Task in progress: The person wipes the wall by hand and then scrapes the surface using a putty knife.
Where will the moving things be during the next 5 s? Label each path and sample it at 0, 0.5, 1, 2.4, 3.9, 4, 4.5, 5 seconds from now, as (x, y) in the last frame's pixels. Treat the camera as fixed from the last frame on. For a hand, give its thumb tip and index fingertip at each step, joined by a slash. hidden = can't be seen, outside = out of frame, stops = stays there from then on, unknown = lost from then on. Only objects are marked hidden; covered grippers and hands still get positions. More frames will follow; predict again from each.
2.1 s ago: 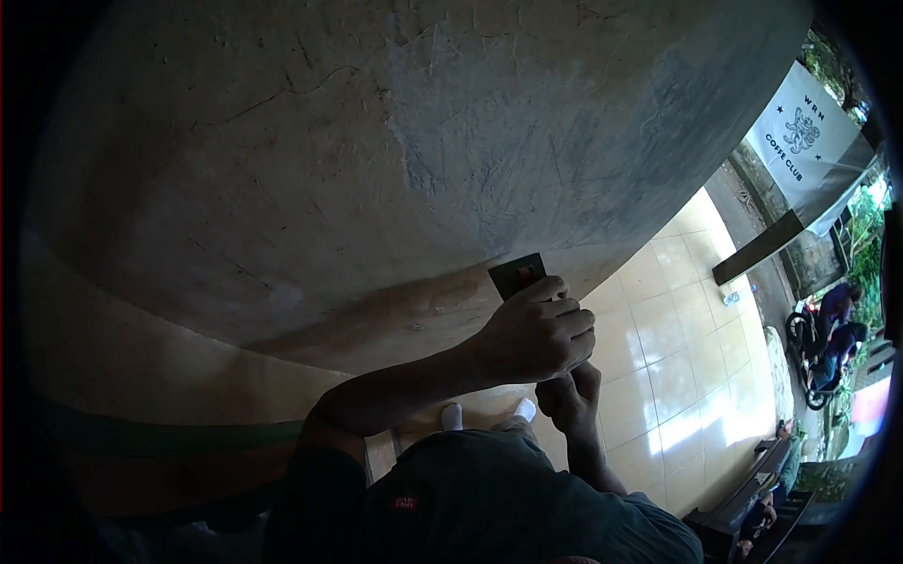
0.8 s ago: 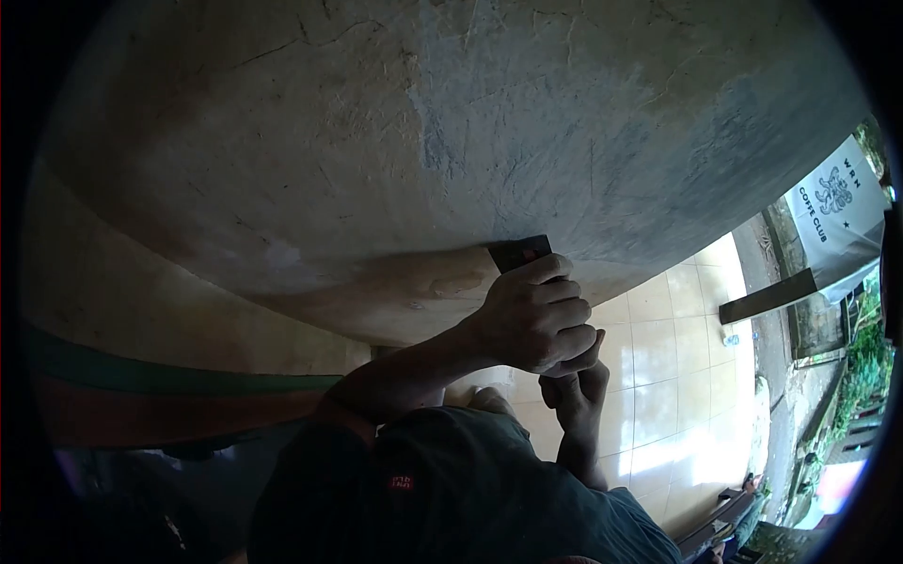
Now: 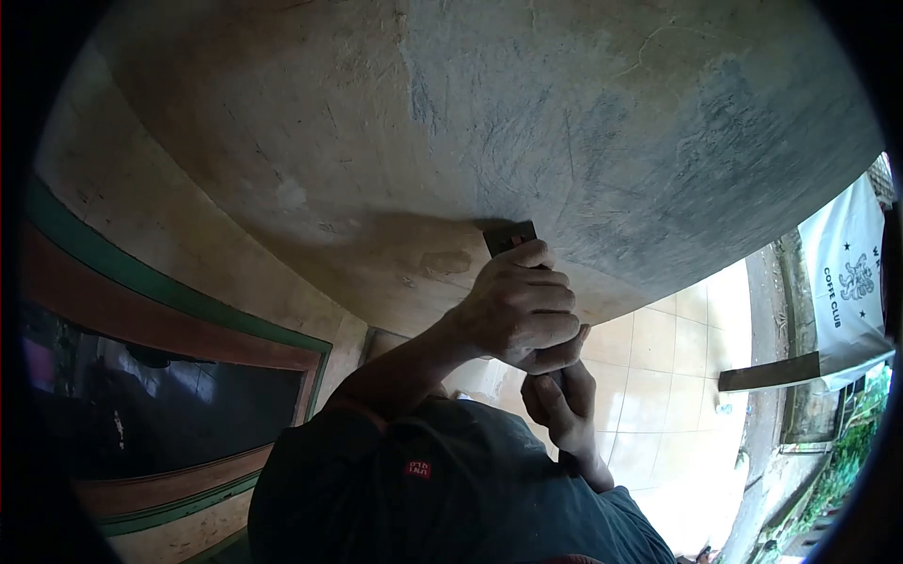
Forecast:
putty knife with black and orange handle: (529, 282) (522, 278) (521, 280) (508, 280) (495, 272) (493, 269) (499, 279) (488, 271)
left hand: (579, 324)/(544, 333) (571, 327)/(534, 333) (569, 319)/(533, 330) (552, 321)/(520, 326) (541, 316)/(508, 318) (539, 311)/(505, 313) (544, 317)/(509, 321) (544, 306)/(509, 308)
right hand: (544, 375)/(532, 367) (533, 393)/(536, 339) (541, 390)/(543, 335) (531, 382)/(540, 339) (524, 370)/(525, 331) (524, 373)/(525, 331) (523, 376)/(525, 335) (513, 360)/(516, 323)

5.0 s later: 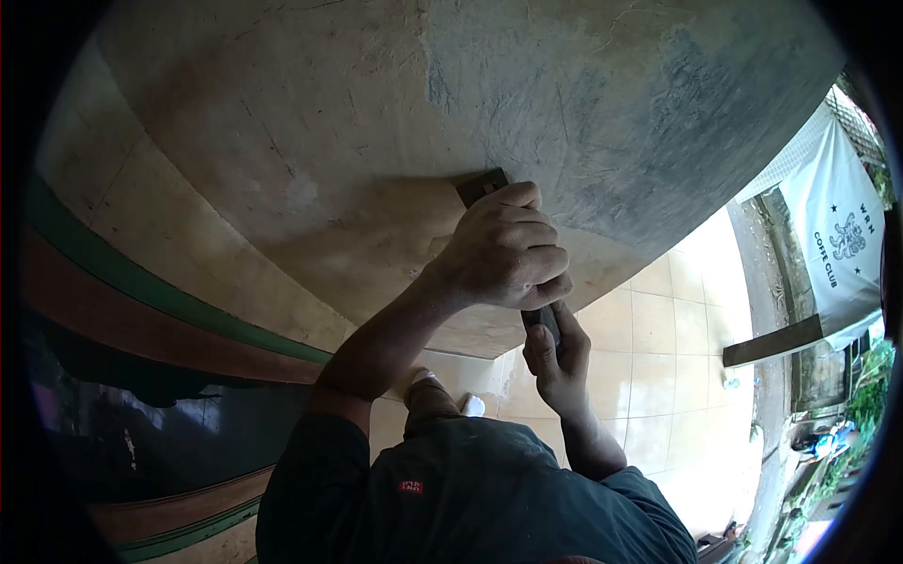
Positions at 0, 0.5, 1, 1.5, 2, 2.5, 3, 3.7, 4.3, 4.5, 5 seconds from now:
putty knife with black and orange handle: (509, 244) (521, 257) (513, 238) (520, 255) (522, 225) (513, 253) (528, 240) (503, 242) (513, 217) (504, 224) (513, 210)
left hand: (565, 267)/(534, 271) (562, 275)/(538, 282) (557, 264)/(529, 270) (561, 287)/(533, 283) (567, 263)/(537, 263) (559, 287)/(527, 283) (567, 281)/(538, 275) (544, 285)/(514, 279) (560, 266)/(528, 260) (548, 270)/(515, 261) (563, 267)/(524, 255)
right hand: (540, 325)/(536, 293) (542, 337)/(529, 315) (536, 325)/(521, 300) (534, 335)/(515, 325) (545, 308)/(525, 313) (529, 336)/(511, 336) (544, 322)/(518, 325) (515, 331)/(492, 322) (529, 319)/(502, 306) (518, 324)/(492, 319) (525, 307)/(497, 301)

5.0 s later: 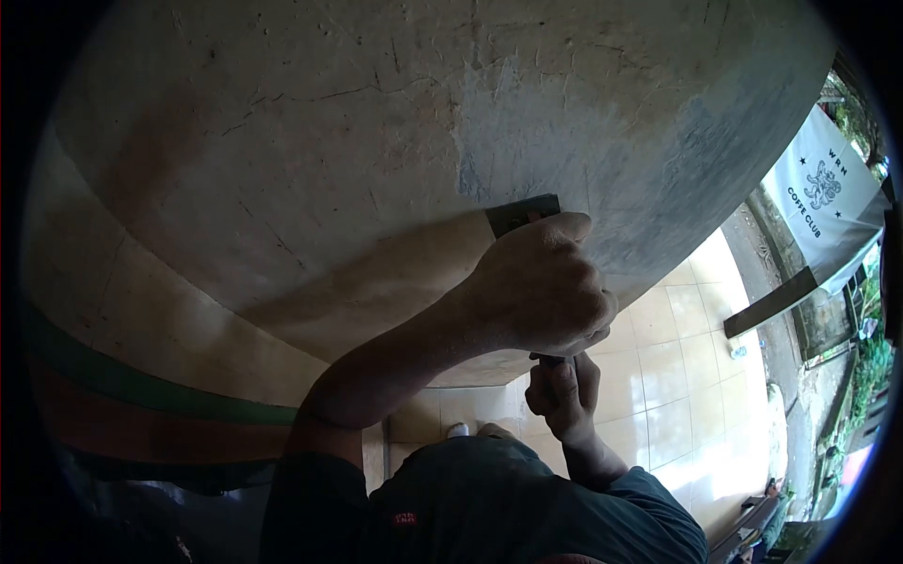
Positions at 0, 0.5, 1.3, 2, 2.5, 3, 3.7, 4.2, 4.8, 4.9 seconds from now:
putty knife with black and orange handle: (539, 275) (530, 299) (528, 284) (512, 302) (521, 281) (535, 257) (503, 334) (568, 386) (546, 440) (555, 431)
left hand: (593, 320)/(561, 320) (573, 340)/(547, 336) (569, 320)/(547, 322) (558, 338)/(530, 338) (570, 308)/(537, 313) (584, 276)/(551, 287) (538, 297)/(493, 339) (541, 414)/(542, 410) (588, 465)/(560, 447) (586, 465)/(562, 445)
right hand: (567, 363)/(534, 356) (554, 380)/(522, 376) (555, 375)/(523, 370) (522, 391)/(497, 383) (540, 372)/(511, 370) (558, 346)/(531, 354) (541, 381)/(536, 390) (593, 429)/(575, 428) (587, 468)/(563, 462) (586, 468)/(568, 460)

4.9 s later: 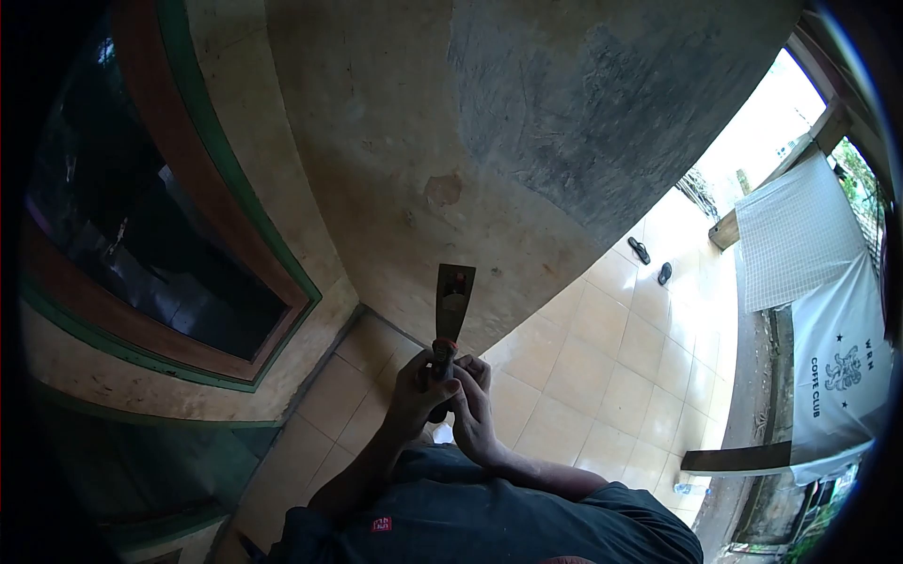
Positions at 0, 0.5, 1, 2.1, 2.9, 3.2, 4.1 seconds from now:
putty knife with black and orange handle: (449, 323) (488, 268) (559, 224) (505, 195) (504, 184) (501, 180) (484, 172)
left hand: (454, 383)/(447, 353) (491, 313)/(491, 302) (535, 292)/(524, 259) (532, 185)/(509, 192) (528, 170)/(507, 179) (520, 169)/(504, 176) (499, 156)/(481, 165)
right hand: (452, 385)/(442, 368) (484, 335)/(484, 311) (556, 280)/(579, 245) (515, 268)/(517, 252) (521, 262)/(528, 225) (518, 257)/(523, 217) (507, 246)/(510, 209)

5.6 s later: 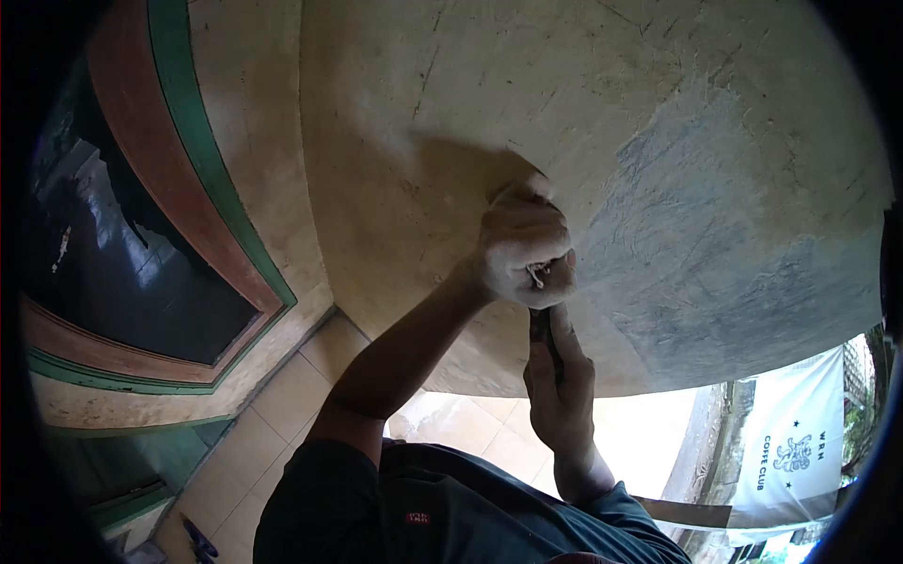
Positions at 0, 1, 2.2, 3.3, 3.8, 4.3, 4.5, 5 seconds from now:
putty knife with black and orange handle: (532, 259) (499, 226) (488, 332) (515, 324) (527, 325) stops
left hand: (561, 258)/(540, 267) (521, 215)/(505, 221) (408, 353)/(396, 356) (515, 303)/(490, 305) (546, 325)/(529, 329) (541, 323)/(527, 326) (546, 323)/(532, 324) (541, 315)/(524, 321)
right hand: (544, 353)/(551, 298) (510, 312)/(524, 254) (469, 386)/(467, 352) (484, 370)/(509, 343) (494, 372)/(515, 347) (488, 375)/(510, 349) (495, 370)/(517, 346) (487, 366)/(514, 345)

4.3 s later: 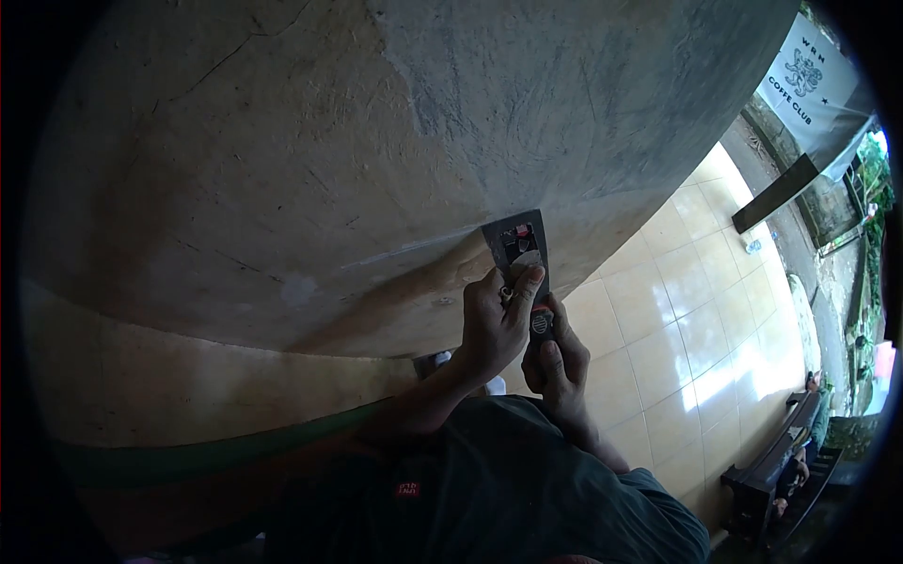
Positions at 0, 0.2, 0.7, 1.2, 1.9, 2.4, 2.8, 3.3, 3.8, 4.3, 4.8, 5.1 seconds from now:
putty knife with black and orange handle: (531, 281) (531, 275) (526, 276) (516, 284) (521, 279) (524, 280) (526, 268) (527, 272) (526, 276) (525, 275) (530, 259) (538, 251)
left hand: (539, 269)/(532, 276) (542, 266)/(534, 272) (532, 265)/(526, 276) (511, 264)/(520, 274) (514, 258)/(525, 270) (520, 256)/(531, 263) (519, 252)/(528, 260) (520, 254)/(530, 269) (520, 251)/(534, 263) (523, 250)/(533, 253) (527, 238)/(538, 257) (537, 232)/(543, 257)
right hand: (550, 341)/(542, 296) (550, 334)/(544, 290) (542, 336)/(540, 291) (536, 347)/(534, 300) (539, 340)/(537, 296) (542, 342)/(537, 297) (544, 335)/(541, 289) (551, 348)/(547, 296) (555, 339)/(549, 291) (549, 342)/(545, 290) (561, 336)/(567, 277) (556, 327)/(559, 275)

